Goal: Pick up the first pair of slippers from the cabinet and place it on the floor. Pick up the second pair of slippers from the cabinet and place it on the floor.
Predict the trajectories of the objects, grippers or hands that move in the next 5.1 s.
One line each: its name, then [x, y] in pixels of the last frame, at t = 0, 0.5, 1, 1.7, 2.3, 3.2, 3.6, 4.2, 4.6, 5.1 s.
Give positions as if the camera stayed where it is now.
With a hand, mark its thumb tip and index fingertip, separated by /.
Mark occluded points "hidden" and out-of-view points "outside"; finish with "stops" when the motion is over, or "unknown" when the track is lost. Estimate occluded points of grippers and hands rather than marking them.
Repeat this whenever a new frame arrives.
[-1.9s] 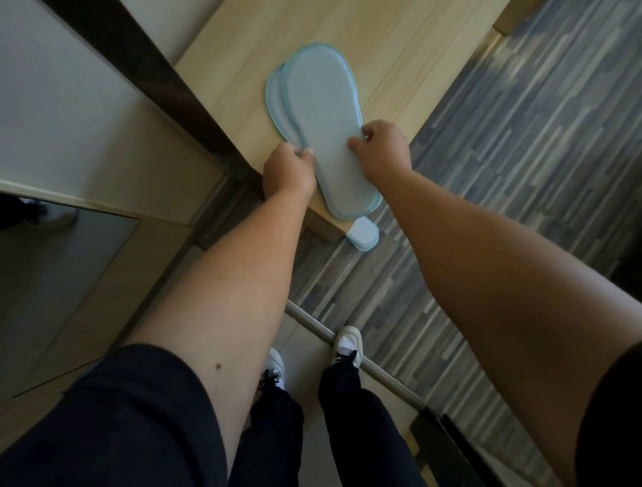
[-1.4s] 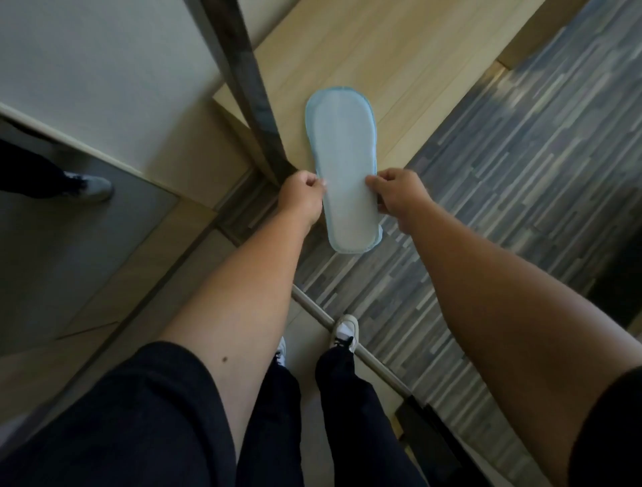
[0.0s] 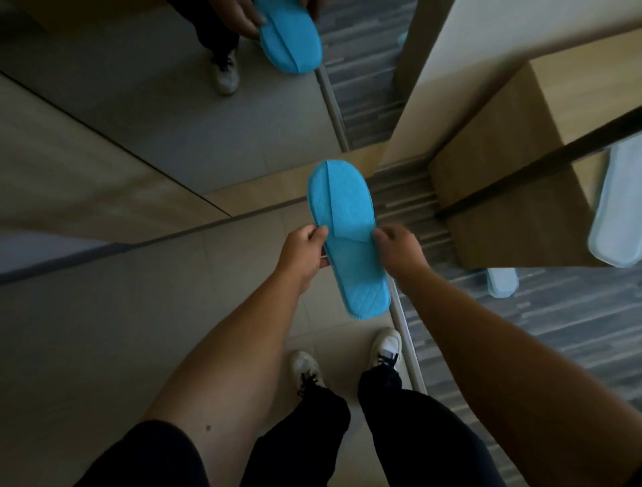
blue slipper with white sole: [349, 239] [352, 234] [353, 231] [352, 229] [350, 217] stops
blue slipper with white sole: [620, 201] [620, 201] [620, 201] [620, 201] [620, 201] [620, 201] [620, 201] [623, 187] [608, 209] [551, 261]
left hand: [325, 227]/[335, 231] [336, 228]/[337, 235] [338, 225]/[338, 230] [336, 222]/[336, 225] [338, 216]/[332, 219] [514, 259]/[506, 202] outside [640, 173]/[617, 166] [609, 182]/[596, 186] [544, 239]/[533, 237]
right hand: [374, 231]/[370, 236] [360, 225]/[363, 230] [361, 220]/[365, 223] [364, 217]/[365, 220] [364, 210]/[368, 213] [588, 251]/[640, 217] outside outside outside [609, 258]/[599, 260]

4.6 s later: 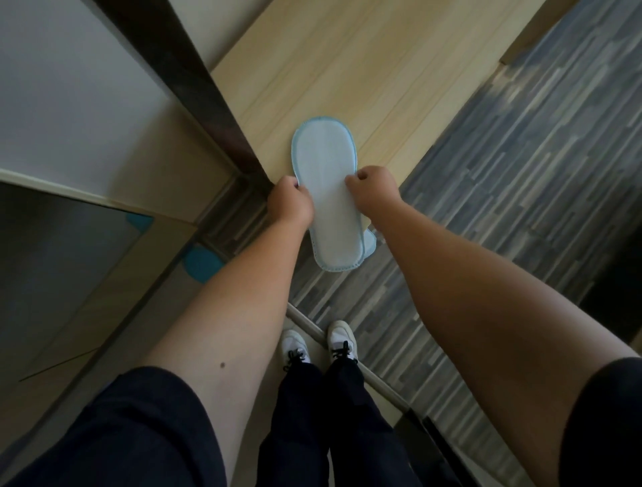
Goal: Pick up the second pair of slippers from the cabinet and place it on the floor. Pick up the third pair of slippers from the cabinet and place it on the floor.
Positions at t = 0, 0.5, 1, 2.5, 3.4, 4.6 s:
blue slipper with white sole: [329, 194] [301, 278] [125, 380] [190, 320] [190, 316] [180, 313]
left hand: [299, 186]/[301, 187] [265, 279]/[268, 272] [87, 393]/[95, 385] [170, 326]/[172, 326] [168, 321]/[171, 325] outside/[52, 445]
right hand: [353, 181]/[356, 196] [317, 265]/[318, 266] [127, 378]/[136, 383] [187, 310]/[194, 312] [186, 306]/[193, 304] [128, 468]/[148, 404]

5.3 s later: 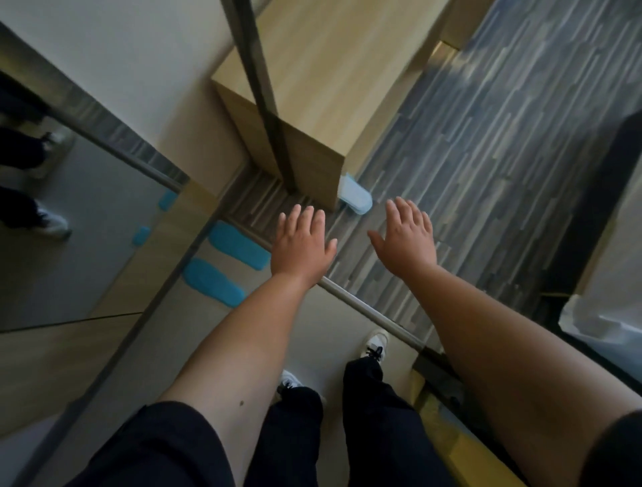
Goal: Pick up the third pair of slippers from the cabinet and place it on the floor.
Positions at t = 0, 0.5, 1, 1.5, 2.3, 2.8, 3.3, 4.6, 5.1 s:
blue slipper with white sole: [354, 194] [354, 194] [354, 194] [354, 194] [354, 181] [379, 177] [440, 121] [5, 475] outside
left hand: [332, 238]/[318, 209] [392, 200]/[376, 180] [367, 198]/[353, 195] [349, 202]/[344, 205] [352, 195]/[349, 199] [369, 186]/[368, 189] [417, 136]/[417, 141] [6, 476]/[22, 483] outside
right hand: [372, 228]/[392, 197] [423, 191]/[438, 171] [383, 183]/[391, 176] [356, 187]/[359, 180] [364, 187]/[367, 188] [388, 188]/[393, 186] [451, 136]/[450, 140] [58, 434]/[70, 434] outside

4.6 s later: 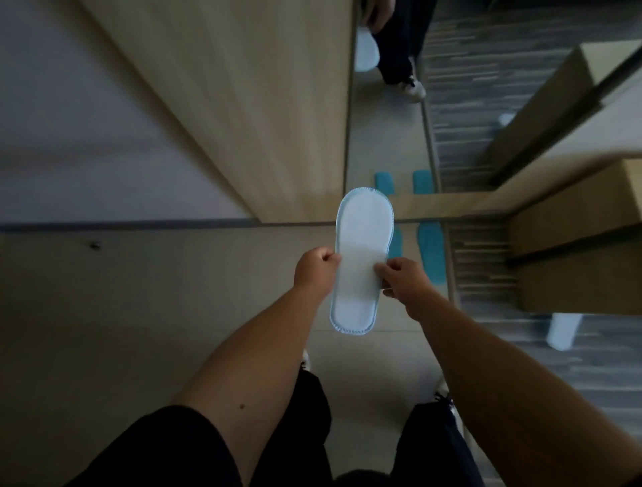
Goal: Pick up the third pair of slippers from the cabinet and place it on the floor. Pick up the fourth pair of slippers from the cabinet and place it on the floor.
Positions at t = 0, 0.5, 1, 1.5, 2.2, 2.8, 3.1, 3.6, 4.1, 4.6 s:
blue slipper with white sole: [360, 261] [284, 223] [277, 236] [286, 249] [296, 256] [298, 257] [299, 246] stops
left hand: [338, 255]/[336, 267] [295, 231]/[299, 232] [268, 233]/[272, 236] [277, 246]/[278, 254] [286, 252]/[286, 255] [287, 252]/[286, 253] [283, 251]/[279, 251] [288, 244]/[285, 233] [378, 270]/[383, 237] [550, 375]/[555, 340]
right hand: [377, 267]/[378, 274] [294, 244]/[296, 241] [299, 237]/[297, 240] [301, 247]/[301, 251] [309, 252]/[307, 256] [310, 252]/[311, 255] [309, 246]/[311, 251] [315, 246]/[331, 229] [409, 299]/[443, 283] [591, 420]/[630, 418]

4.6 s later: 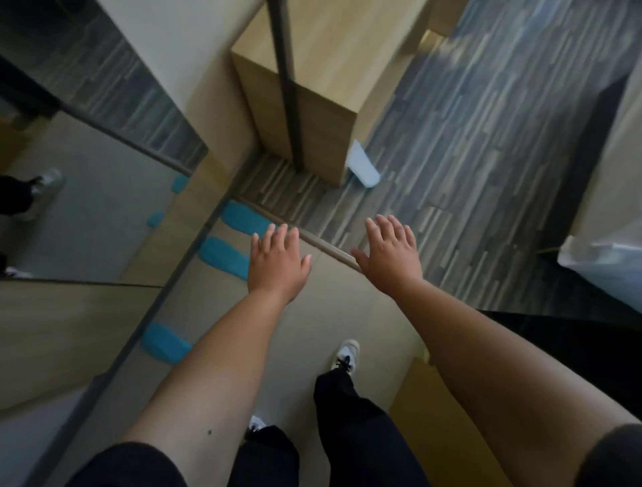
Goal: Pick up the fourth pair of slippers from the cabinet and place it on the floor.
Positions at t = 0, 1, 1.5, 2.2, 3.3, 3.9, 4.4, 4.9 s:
blue slipper with white sole: [362, 165] [362, 165] [362, 165] [370, 162] [365, 106] [245, 179] [78, 393] [27, 457]
left hand: [308, 253]/[291, 226] [379, 160]/[366, 153] [362, 169]/[353, 171] [360, 160]/[360, 165] [345, 103]/[343, 109] [226, 194]/[229, 198] [61, 417]/[71, 417] [1, 473]/[14, 464]
right hand: [354, 246]/[370, 216] [399, 151]/[408, 141] [370, 164]/[375, 156] [378, 158]/[380, 159] [382, 100]/[385, 106] [260, 166]/[270, 171] [91, 375]/[95, 378] [26, 446]/[40, 441]

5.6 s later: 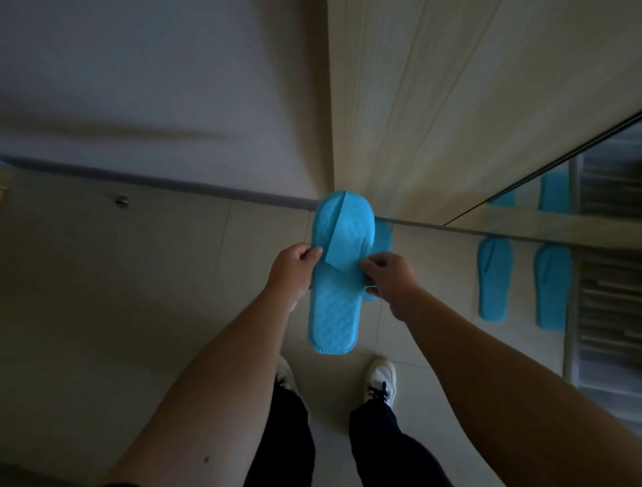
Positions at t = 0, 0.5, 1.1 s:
blue slipper with white sole: [340, 272] [325, 261] [321, 253]
left hand: [324, 247]/[322, 259] [311, 250]/[313, 253] [307, 240]/[306, 242]
right hand: [361, 262]/[363, 267] [337, 255]/[338, 260] [331, 247]/[333, 251]

